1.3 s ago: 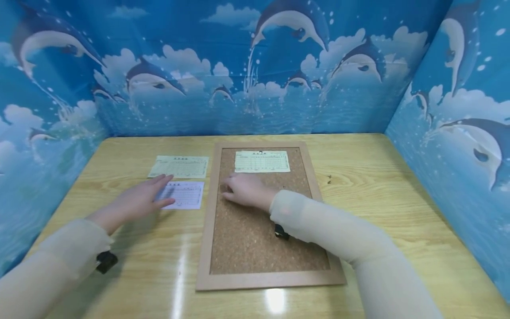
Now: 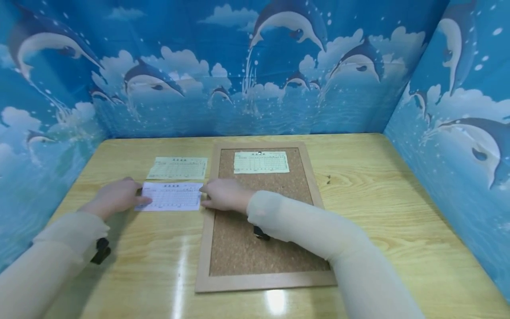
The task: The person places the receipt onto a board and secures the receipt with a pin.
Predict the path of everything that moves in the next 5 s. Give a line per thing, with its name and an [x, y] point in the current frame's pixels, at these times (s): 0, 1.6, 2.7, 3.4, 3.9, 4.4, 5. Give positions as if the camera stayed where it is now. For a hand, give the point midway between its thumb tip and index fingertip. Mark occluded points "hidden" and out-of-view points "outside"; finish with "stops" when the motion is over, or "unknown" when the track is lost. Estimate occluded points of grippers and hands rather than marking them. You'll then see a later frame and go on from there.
white paper receipt: [170, 197] [164, 198] [166, 195] [169, 195] [177, 193] [184, 193] [193, 192]
left hand: [144, 197] [135, 200] [143, 201] [144, 202] [149, 199] [154, 197] [163, 197]
right hand: [199, 198] [198, 203] [200, 192] [200, 191] [207, 188] [215, 188] [224, 189]

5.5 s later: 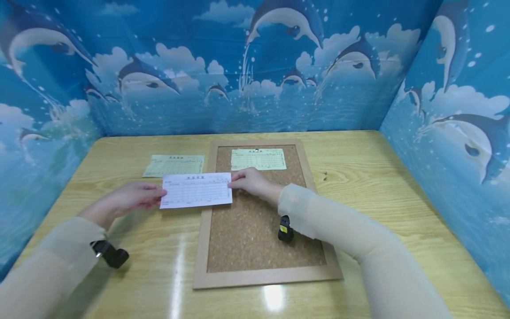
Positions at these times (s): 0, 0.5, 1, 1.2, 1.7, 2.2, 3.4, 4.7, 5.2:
white paper receipt: [197, 190] [205, 187] [212, 185] [212, 185] [218, 182] [223, 180] [238, 179] [249, 180] [256, 184]
left hand: [166, 196] [174, 193] [181, 191] [181, 191] [185, 190] [191, 188] [207, 186] [219, 186] [225, 190]
right hand: [227, 186] [235, 184] [241, 182] [242, 182] [247, 179] [253, 175] [268, 174] [278, 176] [283, 178]

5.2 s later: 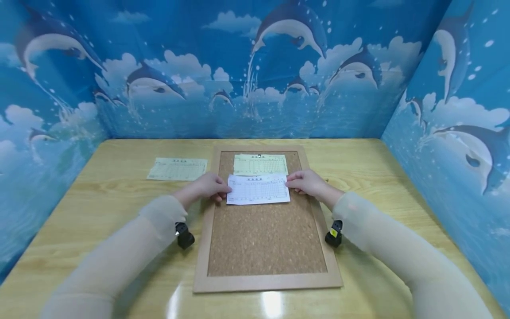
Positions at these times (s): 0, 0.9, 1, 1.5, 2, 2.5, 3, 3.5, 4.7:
left hand: [228, 194] [232, 194] [231, 194] [248, 195] [250, 203] unknown
right hand: [284, 183] [288, 183] [288, 183] [285, 184] [282, 191] [283, 191] [288, 190] [299, 185] [332, 182]

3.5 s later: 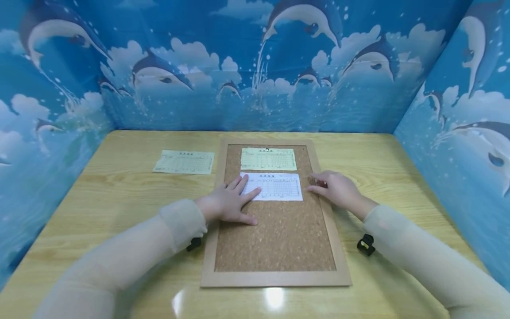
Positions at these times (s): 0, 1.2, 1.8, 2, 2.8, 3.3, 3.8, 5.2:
small metal thumbtack: [337, 176] [337, 176] [337, 176] [337, 176] [336, 176] [336, 174] [337, 169] [292, 166]
right hand: [308, 182] [343, 179] [339, 173] [338, 174] [337, 175] [337, 174] [337, 167] [292, 166]

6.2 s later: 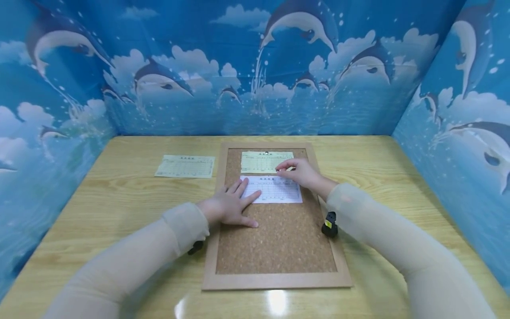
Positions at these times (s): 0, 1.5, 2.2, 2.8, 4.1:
right hand: [276, 171] [269, 171] [267, 176] stops

